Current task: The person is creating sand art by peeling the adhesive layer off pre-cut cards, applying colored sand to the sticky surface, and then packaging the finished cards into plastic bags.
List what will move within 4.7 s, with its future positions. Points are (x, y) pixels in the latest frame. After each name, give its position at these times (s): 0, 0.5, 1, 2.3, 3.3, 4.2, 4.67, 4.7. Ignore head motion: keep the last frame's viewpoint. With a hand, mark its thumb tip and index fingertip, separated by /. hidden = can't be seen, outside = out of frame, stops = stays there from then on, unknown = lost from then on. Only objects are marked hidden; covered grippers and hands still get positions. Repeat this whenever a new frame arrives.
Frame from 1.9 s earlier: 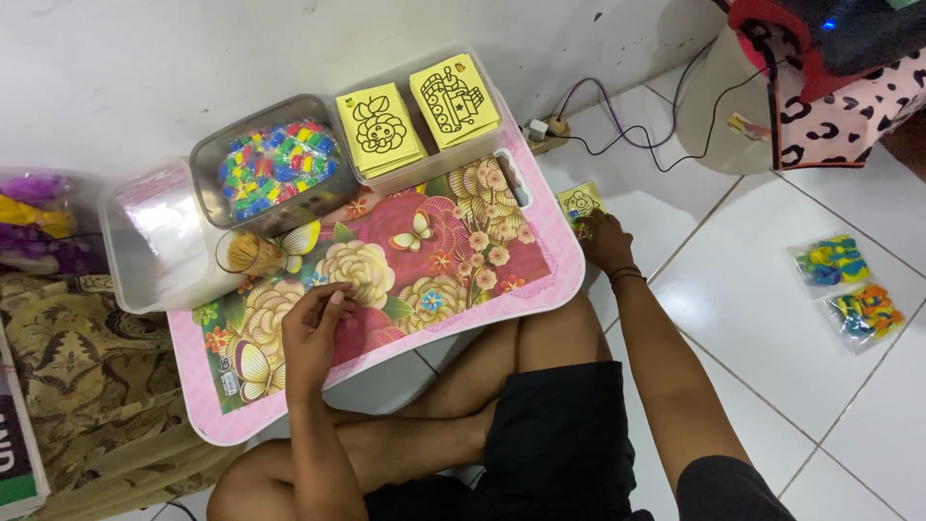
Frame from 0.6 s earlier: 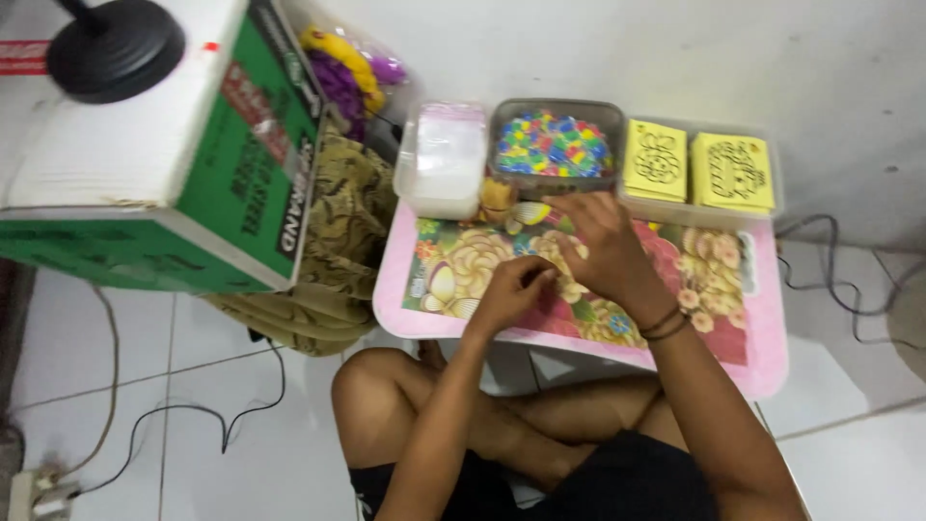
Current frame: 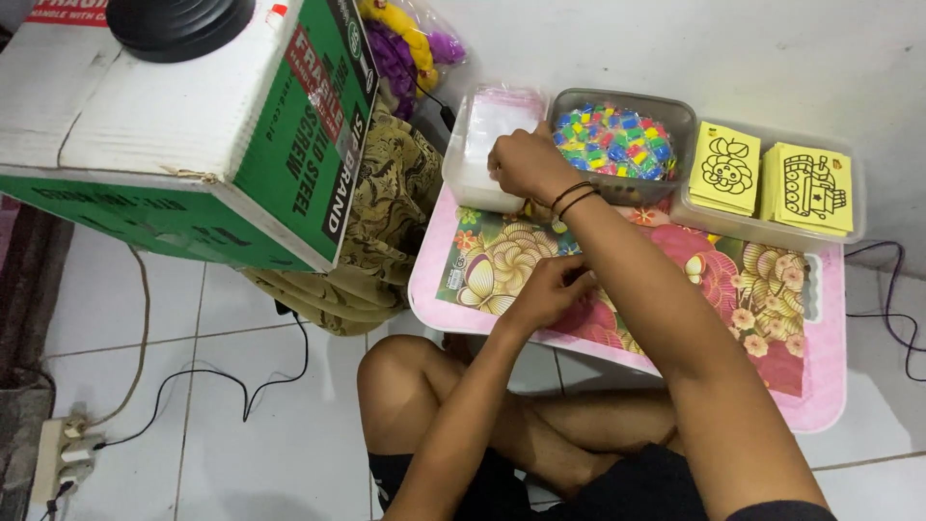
clear plastic bag: (492, 133) (493, 133) (493, 134) (644, 271) (651, 286) (647, 288) (640, 282) (641, 281)
left hand: (598, 277)/(599, 284) (597, 276)/(594, 284) (594, 275)/(595, 283) (621, 247)/(625, 254) (632, 254)/(637, 270) (635, 265)/(641, 273) (629, 268)/(628, 274) (629, 268)/(627, 274)
right hand: (496, 177)/(500, 177) (491, 181)/(494, 174) (479, 166)/(485, 163) (685, 291)/(667, 282) (685, 290)/(672, 289) (684, 285)/(673, 280) (673, 273)/(668, 269) (673, 272)/(668, 267)

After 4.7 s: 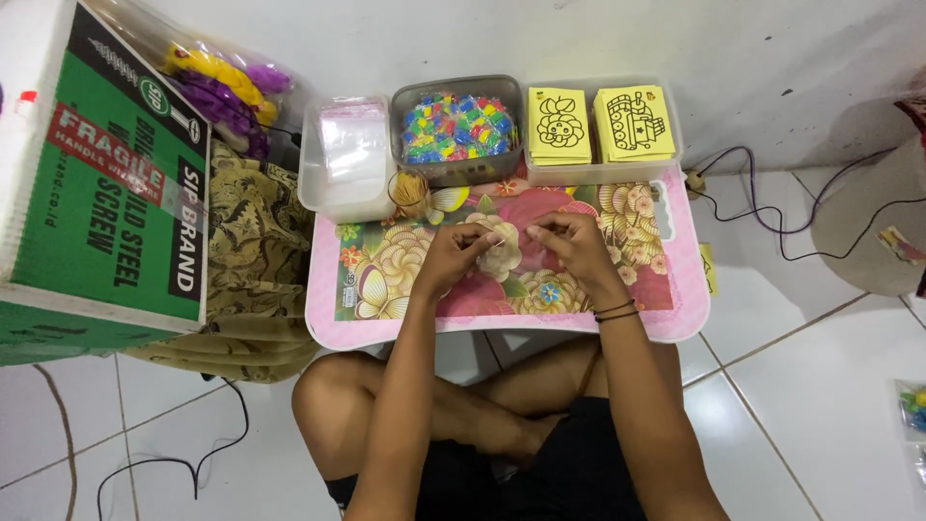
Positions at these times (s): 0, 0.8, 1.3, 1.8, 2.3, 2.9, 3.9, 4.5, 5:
yellow flower picture card: (558, 123) (558, 123) (558, 123) (558, 123) (563, 129) (584, 130) (589, 217) (558, 237) (548, 246)
right hand: (530, 232)/(526, 228) (520, 228)/(526, 212) (562, 193)/(564, 185) (560, 166)/(550, 140) (572, 147)/(552, 141) (608, 137)/(602, 122) (612, 238)/(640, 218) (590, 242)/(602, 214) (579, 249)/(583, 219)

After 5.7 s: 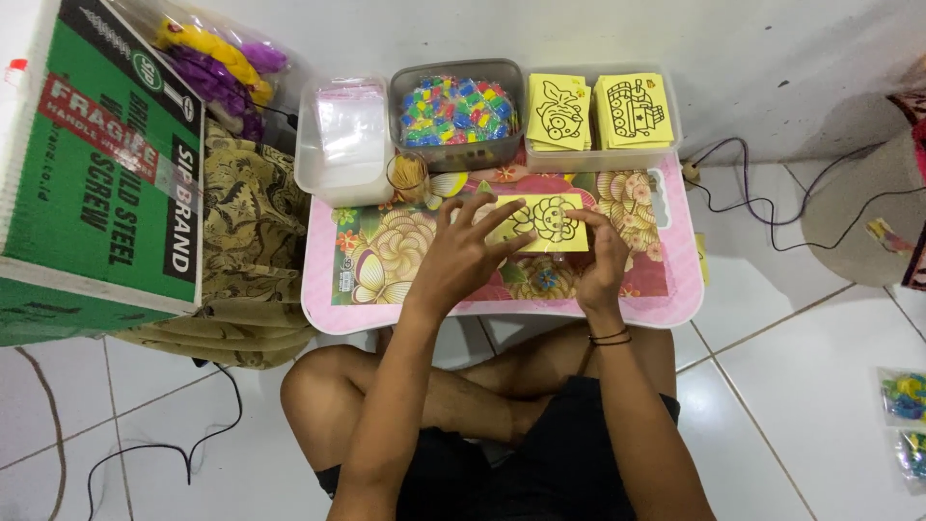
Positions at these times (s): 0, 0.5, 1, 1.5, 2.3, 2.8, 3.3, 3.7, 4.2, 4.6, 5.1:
clear plastic bag: (532, 224) (547, 216) (533, 221) (534, 221) (531, 225) (522, 227) (527, 224) (530, 218) (521, 221) stops
yellow flower picture card: (541, 223) (560, 215) (545, 220) (541, 221) (516, 228) (504, 229) (509, 224) (512, 217) (503, 221) (500, 221) (494, 223)
left hand: (514, 246)/(530, 237) (461, 206)/(450, 172) (486, 223)/(479, 194) (497, 230)/(487, 198) (489, 224)/(485, 206) (480, 222)/(476, 208) (492, 234)/(489, 215) (489, 232)/(488, 218) (482, 237)/(479, 230) stops
right hand: (606, 231)/(572, 210) (577, 226)/(591, 210) (585, 218)/(597, 203) (591, 216)/(592, 211) (556, 232)/(559, 218) (536, 241)/(540, 223) (551, 234)/(549, 217) (554, 229)/(555, 213) (545, 239)/(544, 212) (546, 238)/(542, 211) (540, 240)/(536, 215)

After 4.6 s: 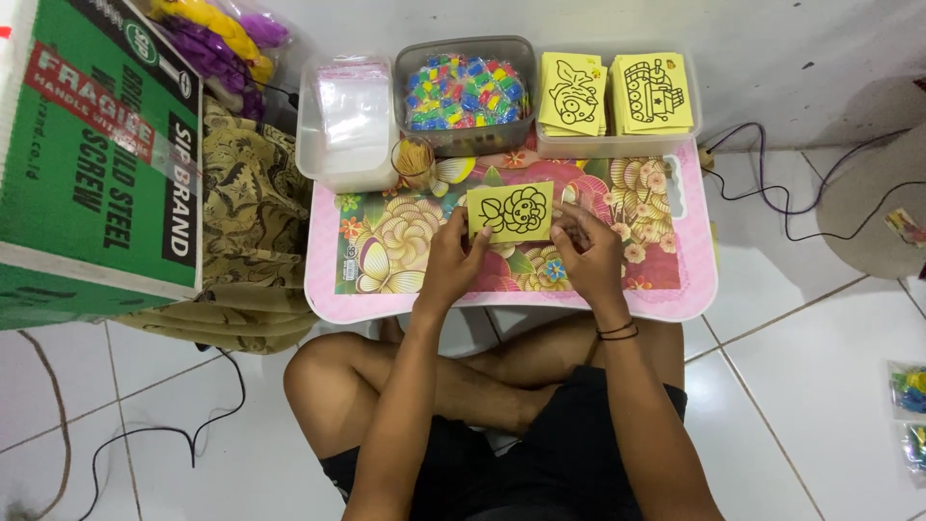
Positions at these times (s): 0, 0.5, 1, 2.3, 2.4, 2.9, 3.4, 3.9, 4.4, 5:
clear plastic bag: (530, 213) (523, 214) (522, 216) (513, 219) (512, 218) (510, 217) (516, 218) (515, 215) (514, 216) (522, 221)
strip of colored sand packets: hidden hidden hidden hidden (488, 98) (492, 88) (614, 160) (629, 205) (597, 212) (566, 216)
left hand: (492, 230)/(485, 224) (488, 229)/(481, 223) (482, 231)/(472, 217) (475, 235)/(461, 212) (475, 235)/(461, 212) (473, 234)/(461, 208) (477, 232)/(467, 214) (473, 226)/(469, 214) stops
right hand: (556, 231)/(553, 203) (550, 234)/(547, 208) (550, 235)/(545, 208) (510, 112)/(492, 101) (496, 108)/(484, 97) (496, 95)/(492, 91) (616, 163)/(637, 137) (638, 207)/(643, 198) (604, 214)/(606, 206) (572, 221)/(580, 218)

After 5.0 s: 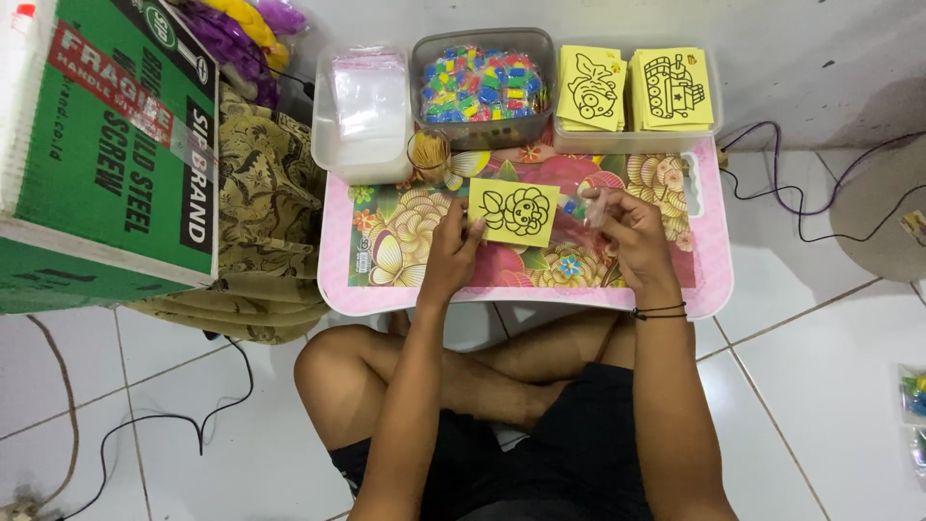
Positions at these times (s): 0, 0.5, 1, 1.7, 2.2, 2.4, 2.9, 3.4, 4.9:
clear plastic bag: (535, 214) (536, 217) (534, 223) (536, 227) (541, 238) (536, 244) (528, 246) (527, 245) (529, 238)
yellow flower picture card: (514, 213) (515, 215) (515, 222) (517, 226) (524, 237) (517, 244) (509, 246) (509, 245) (512, 237)
strip of colored sand packets: (580, 210) (575, 212) (553, 216) (552, 218) (537, 222) (525, 228) (522, 231) (514, 236) (498, 222)
left hand: (483, 221)/(487, 209) (486, 223)/(488, 211) (494, 228)/(492, 222) (497, 236)/(494, 232) (495, 229)/(488, 245) (499, 231)/(493, 223) (496, 232)/(487, 217) (495, 232)/(484, 215) (491, 227)/(490, 219)
right hand: (586, 214)/(594, 211) (585, 218)/(586, 219) (552, 220)/(557, 193) (547, 222)/(557, 204) (522, 230)/(542, 217) (524, 233)/(544, 220) (525, 240)/(529, 217) (525, 235)/(533, 226) (523, 229)/(528, 220)

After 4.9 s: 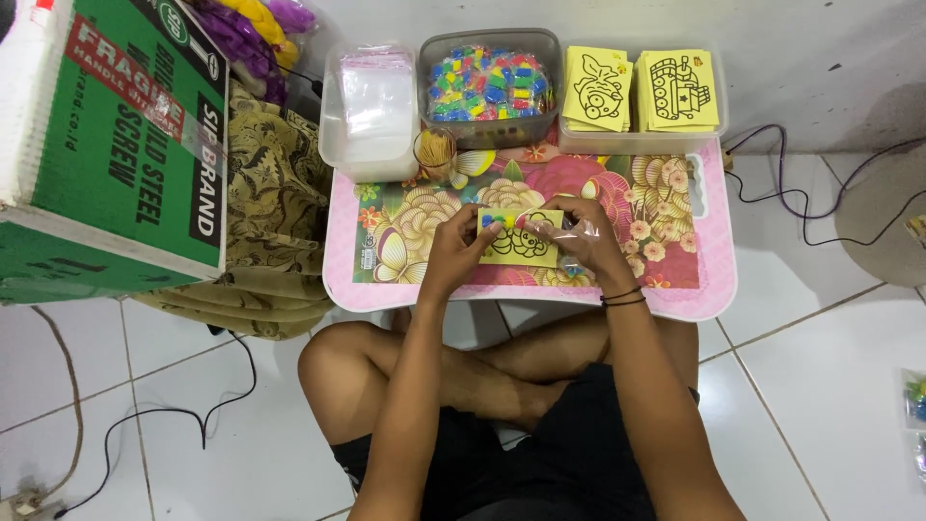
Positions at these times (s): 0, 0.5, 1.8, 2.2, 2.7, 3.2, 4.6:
clear plastic bag: (535, 239) (536, 234) (516, 236) (516, 238) (523, 235) (525, 230) (520, 222)
yellow flower picture card: (518, 237) (518, 232) (506, 236) (506, 237) (507, 233) (506, 229) (503, 222)
strip of colored sand packets: (505, 221) (505, 216) (491, 214) (493, 215) (494, 215) (491, 211) (487, 207)
wooden toothpick: hidden hidden hidden hidden (546, 164) (590, 228) (550, 213)
left hand: (497, 226)/(497, 218) (489, 217)/(491, 221) (478, 220)/(480, 214) (479, 221)/(482, 212) (477, 218)/(480, 216) (475, 213)/(480, 215) (473, 211)/(476, 210)
right hand: (530, 229)/(534, 221) (546, 221)/(544, 191) (450, 169)/(442, 163) (443, 161)/(443, 162) (567, 154)/(564, 150) (614, 225)/(613, 224) (556, 216)/(541, 208)

